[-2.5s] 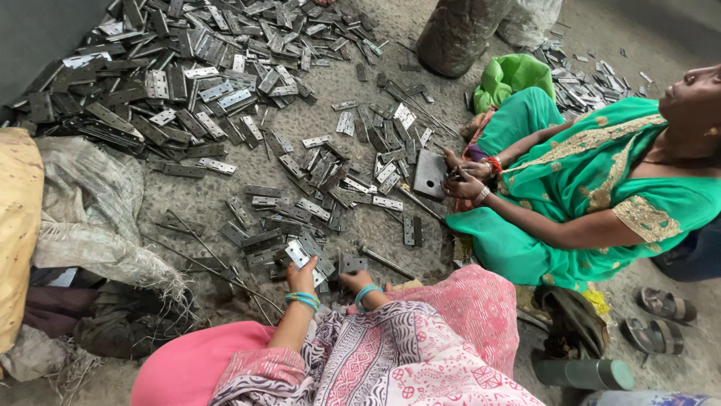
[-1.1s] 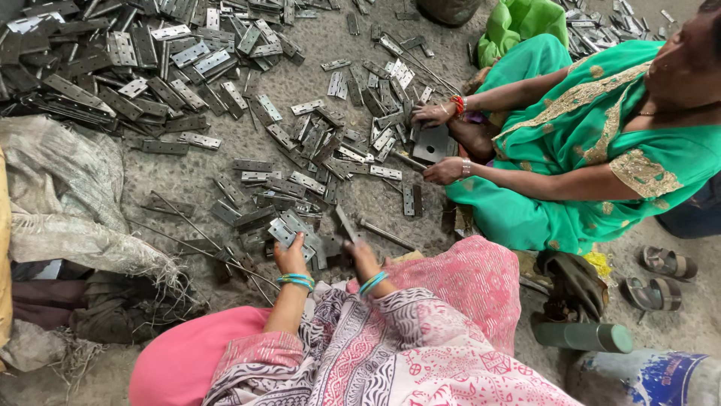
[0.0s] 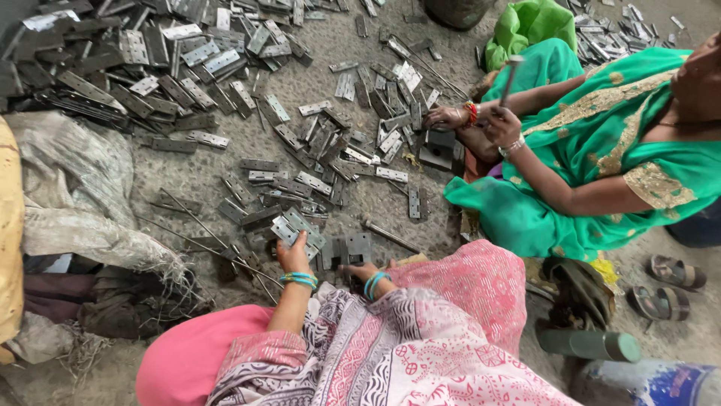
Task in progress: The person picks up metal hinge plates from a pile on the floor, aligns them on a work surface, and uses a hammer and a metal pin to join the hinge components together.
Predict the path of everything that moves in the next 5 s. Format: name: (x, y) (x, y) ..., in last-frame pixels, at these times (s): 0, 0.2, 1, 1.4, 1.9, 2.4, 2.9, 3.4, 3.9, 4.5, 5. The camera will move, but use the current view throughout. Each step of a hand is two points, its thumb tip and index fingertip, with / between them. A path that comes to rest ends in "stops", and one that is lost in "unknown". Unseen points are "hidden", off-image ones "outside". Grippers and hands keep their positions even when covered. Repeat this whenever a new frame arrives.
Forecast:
stack of steel hinges: (294, 229) (296, 231) (295, 231) (296, 233) (296, 233) (298, 233) (298, 233) (298, 229) (301, 237) (343, 239) (349, 240)
dark steel hinge: (341, 253) (335, 248) (347, 223) (346, 252) (339, 253) (343, 247) (353, 236) (359, 201) (345, 246) (366, 245) (361, 245)
left hand: (303, 233)/(292, 228) (304, 233)/(294, 230) (304, 235)/(295, 233) (304, 235)/(296, 231) (305, 235)/(295, 230) (307, 234)/(298, 230) (308, 235)/(300, 231) (307, 233)/(298, 229) (311, 236)/(301, 232) (353, 249)/(347, 238) (356, 249)/(350, 238)
right hand: (341, 261)/(340, 257) (342, 258)/(344, 257) (354, 237)/(347, 233) (347, 265)/(342, 263) (345, 256)/(340, 255) (343, 257)/(339, 254) (349, 246)/(345, 238) (355, 229)/(351, 222) (348, 261)/(342, 260) (373, 274)/(373, 257) (368, 268)/(375, 254)

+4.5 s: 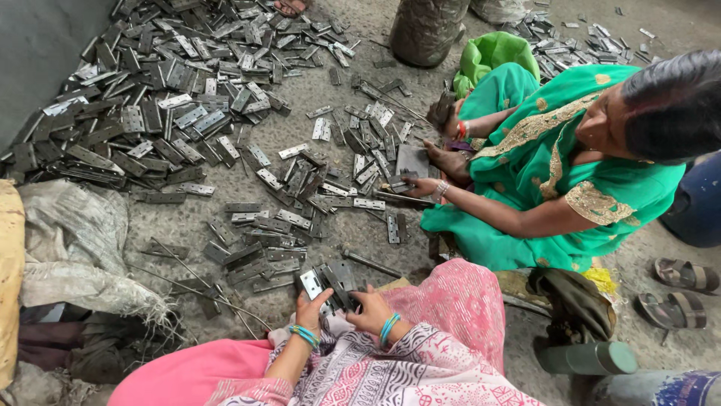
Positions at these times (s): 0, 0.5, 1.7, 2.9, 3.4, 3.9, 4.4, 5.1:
stack of steel hinges: (318, 283) (324, 283) (313, 285) (320, 275) (324, 283) (326, 285) (317, 284) (335, 276)
long steel bolt used as hammer: (371, 263) (371, 263) hidden (356, 269) (339, 236) (325, 281) (320, 283) (385, 271)
left hand: (329, 292)/(323, 281) (332, 292)/(326, 282) (311, 284)/(321, 275) (328, 285)/(316, 270) (330, 290)/(319, 275) (331, 288)/(320, 274) (328, 286)/(316, 275) (338, 279)/(328, 279)
right hand: (348, 315)/(349, 298) (343, 310)/(349, 295) (368, 261)/(369, 259) (378, 274)/(381, 268) (360, 248)/(358, 250) (344, 294)/(347, 299) (341, 297)/(347, 294) (351, 285)/(353, 276)

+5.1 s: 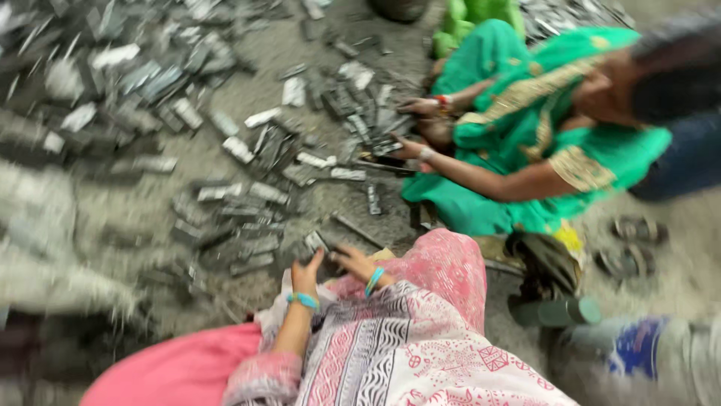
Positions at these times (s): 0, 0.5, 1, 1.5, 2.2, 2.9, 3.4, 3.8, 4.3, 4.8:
stack of steel hinges: (315, 248) (418, 297) hidden hidden hidden hidden hidden hidden hidden hidden
left hand: (320, 251)/(308, 251) (354, 310)/(358, 293) (305, 356)/(302, 325) (277, 369)/(270, 335) outside (276, 240)/(258, 226) (272, 240)/(253, 229) (278, 236)/(257, 227) (246, 240)/(227, 229) (251, 236)/(232, 241)
right hand: (333, 257)/(333, 247) (425, 320)/(419, 293) outside (618, 285)/(625, 272) (373, 260)/(365, 246) (331, 250)/(324, 239) (272, 264)/(266, 245) (262, 252)/(250, 244) (299, 259)/(285, 239) (296, 232)/(289, 226)

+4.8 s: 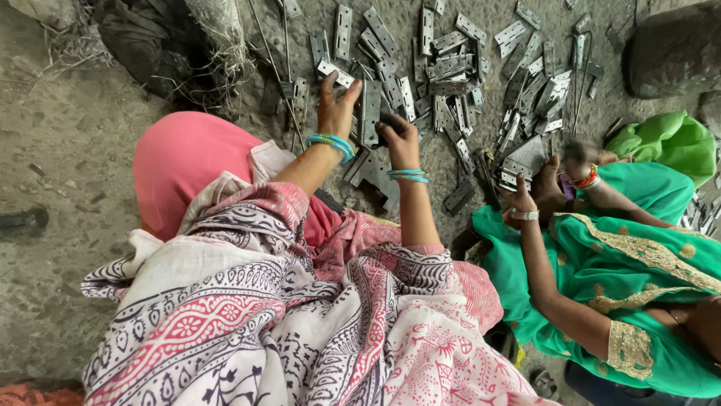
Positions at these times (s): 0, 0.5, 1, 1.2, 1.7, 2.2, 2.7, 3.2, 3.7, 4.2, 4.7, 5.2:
stack of steel hinges: (336, 76) (343, 90) (351, 101) (357, 103) (358, 101) (363, 113) (365, 110) (362, 82) (363, 84) (364, 94) (364, 99) (364, 108)
grey steel hinge: hidden hidden (366, 164) (361, 165) (381, 153) (382, 157) (373, 138) hidden hidden hidden hidden hidden
dark steel hinge: hidden hidden hidden hidden hidden hidden hidden hidden (383, 139) (370, 166) (366, 170) (429, 110)
left hand: (358, 85)/(339, 71) (345, 68)/(336, 63) (358, 84)/(352, 74) (366, 88)/(361, 78) (366, 88)/(358, 74) (367, 101)/(357, 86) (371, 107)/(360, 91) (357, 72)/(341, 53) (359, 77)/(335, 63) (363, 83)/(338, 68) (361, 90)/(341, 74) (358, 83)/(350, 78)
right hand: (382, 125)/(380, 115) (343, 134)/(351, 129) (375, 175)/(381, 161) (363, 181)/(377, 168) (379, 174)/(377, 164) (387, 172)/(381, 169) (369, 159)/(373, 135) (356, 146)/(366, 133) (378, 157)/(388, 148) (370, 175)/(367, 175) (367, 184)/(362, 186) (430, 144)/(441, 122)

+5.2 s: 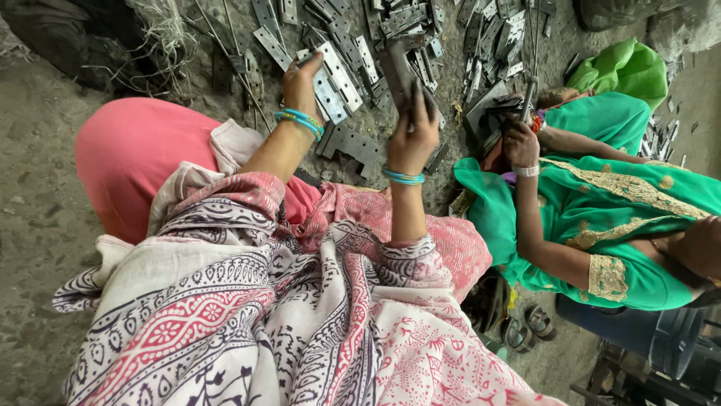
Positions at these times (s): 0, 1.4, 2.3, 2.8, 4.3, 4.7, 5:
stack of steel hinges: (331, 81) (324, 41) (330, 58) (327, 70) (320, 48) (317, 58) (316, 63)
steel hinge: hidden hidden (403, 111) (355, 144) hidden hidden hidden
steel hinge: hidden hidden hidden hidden (349, 102) (354, 138) (360, 142)
left hand: (320, 55)/(312, 49) (305, 23)/(304, 9) (334, 52)/(318, 34) (332, 65)/(315, 46) (320, 43)/(295, 24) (320, 52)/(299, 34) (321, 56)/(294, 35)
right hand: (405, 113)/(414, 88) (352, 116)/(362, 91) (393, 140)/(380, 127) (369, 153)/(361, 156) (336, 131)/(341, 123) (354, 162)/(368, 141) (361, 149)/(357, 145)

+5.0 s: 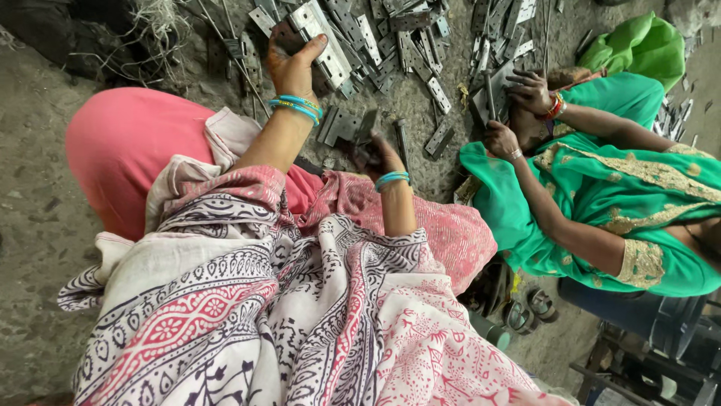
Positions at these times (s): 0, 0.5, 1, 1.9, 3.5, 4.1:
stack of steel hinges: (317, 46) (325, 51) (341, 78) (339, 91) (333, 72) (337, 76)
steel hinge: (365, 129) (356, 132) (362, 84) hidden hidden hidden
dark steel hinge: hidden hidden hidden (383, 98) (358, 133) (362, 135)
left hand: (321, 39)/(292, 17) (326, 46)/(306, 27) (348, 70)/(332, 54) (350, 83)/(333, 66) (341, 62)/(322, 47) (345, 71)/(327, 55)
right hand: (366, 136)/(362, 132) (352, 144)/(346, 150) (364, 109)/(376, 91) (398, 111)/(389, 115) (367, 141)/(376, 136) (365, 146)/(370, 140)

